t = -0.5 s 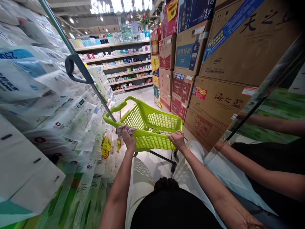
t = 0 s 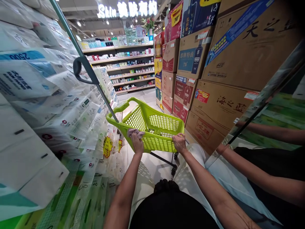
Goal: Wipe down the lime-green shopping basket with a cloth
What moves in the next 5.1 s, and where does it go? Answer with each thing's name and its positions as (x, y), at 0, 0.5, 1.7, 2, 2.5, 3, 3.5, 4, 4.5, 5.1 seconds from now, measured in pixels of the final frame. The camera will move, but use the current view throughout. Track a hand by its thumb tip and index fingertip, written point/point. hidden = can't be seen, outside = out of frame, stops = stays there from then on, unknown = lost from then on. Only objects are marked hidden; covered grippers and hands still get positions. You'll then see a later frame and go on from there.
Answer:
pale pinkish-grey cloth: (136, 134) (152, 138) (132, 132) (138, 135) (146, 144) (142, 142) (144, 143) (144, 140) (143, 139) (131, 134)
left hand: (141, 137)/(142, 135) (157, 143)/(158, 140) (133, 137)/(135, 134) (140, 138)/(140, 136) (150, 145)/(150, 142) (146, 145)/(146, 141) (148, 145)/(146, 142) (147, 142)/(146, 139) (145, 141)/(144, 138) (134, 137)/(131, 133)
right hand: (173, 136)/(173, 142) (174, 138)/(173, 143) (172, 139)/(173, 144) (171, 140)/(172, 145) (173, 139)/(175, 145) (171, 135)/(172, 141) (159, 134)/(161, 138) (164, 133)/(165, 137) stops

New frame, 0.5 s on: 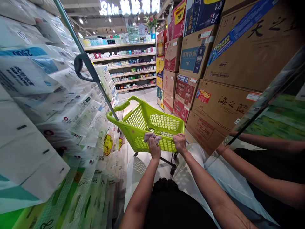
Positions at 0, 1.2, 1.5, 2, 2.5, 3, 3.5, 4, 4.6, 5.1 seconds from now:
pale pinkish-grey cloth: (152, 137) (132, 130) (138, 134) (146, 143) (142, 141) (144, 142) (144, 139) (143, 138) (132, 132) (130, 132)
left hand: (157, 142)/(158, 139) (133, 135)/(135, 133) (140, 137)/(141, 135) (150, 144)/(150, 141) (146, 144)/(146, 140) (148, 144)/(146, 141) (147, 141)/(146, 138) (146, 140)/(145, 137) (135, 135)/(132, 132) (133, 135)/(129, 132)
right hand: (174, 137)/(173, 142) (172, 138)/(173, 143) (171, 139)/(172, 144) (173, 139)/(175, 144) (171, 134)/(172, 140) (159, 134)/(161, 138) (165, 132)/(165, 136) stops

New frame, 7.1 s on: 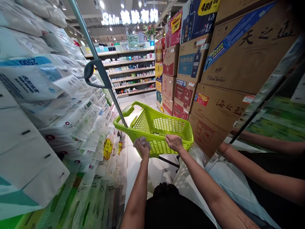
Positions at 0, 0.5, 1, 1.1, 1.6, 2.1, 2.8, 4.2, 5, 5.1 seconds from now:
pale pinkish-grey cloth: (142, 142) (146, 141) (150, 140) (142, 136) (134, 129) (144, 132) (151, 133) (166, 136) (159, 133) (161, 134)
right hand: (166, 138)/(167, 140) (166, 138)/(167, 140) (167, 138)/(167, 140) (167, 138)/(167, 140) (167, 139)/(167, 140) (173, 140)/(172, 141) (177, 138)/(174, 141) (186, 133)/(179, 135) (192, 131)/(184, 131) (192, 131)/(183, 131)

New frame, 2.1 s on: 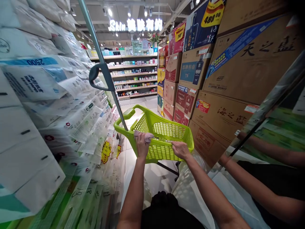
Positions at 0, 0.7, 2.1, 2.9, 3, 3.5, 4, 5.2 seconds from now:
pale pinkish-grey cloth: (144, 137) (152, 138) (166, 142) (159, 139) (161, 139) (162, 138) (152, 137) (147, 137)
left hand: (146, 139)/(146, 134) (153, 143)/(153, 136) (167, 147)/(168, 140) (163, 143)/(164, 138) (164, 144)/(165, 138) (162, 143)/(162, 136) (153, 141)/(154, 134) (147, 143)/(149, 134)
right hand: (174, 146)/(173, 147) (178, 145)/(174, 147) (187, 139)/(179, 141) (193, 138)/(185, 137) (193, 138)/(184, 137) (179, 140)/(175, 144) (178, 140)/(177, 145) (172, 138)/(169, 142)

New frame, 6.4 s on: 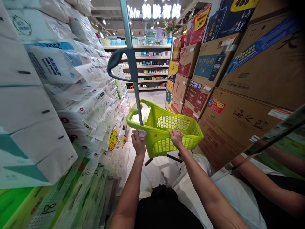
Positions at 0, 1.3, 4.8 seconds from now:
lime-green shopping basket cart: (166, 130) (168, 131) (162, 141)
pale pinkish-grey cloth: (141, 134) (145, 127) hidden
left hand: (140, 138)/(138, 130) (145, 132)/(145, 123) unknown
right hand: (170, 130)/(169, 135) (162, 132)/(163, 134) (142, 148)/(140, 133)

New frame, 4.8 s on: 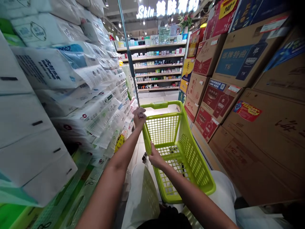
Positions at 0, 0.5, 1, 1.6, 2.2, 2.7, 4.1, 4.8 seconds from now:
pale pinkish-grey cloth: hidden (143, 117) (149, 121) (148, 121) (161, 116) (159, 116) (153, 107) (170, 111)
right hand: (151, 157)/(149, 139) (150, 151)/(148, 140) (175, 123)/(172, 116) (182, 117)/(178, 112) (181, 118)/(178, 112) (181, 119)/(177, 112) (178, 119)/(176, 108) (179, 119)/(176, 108)

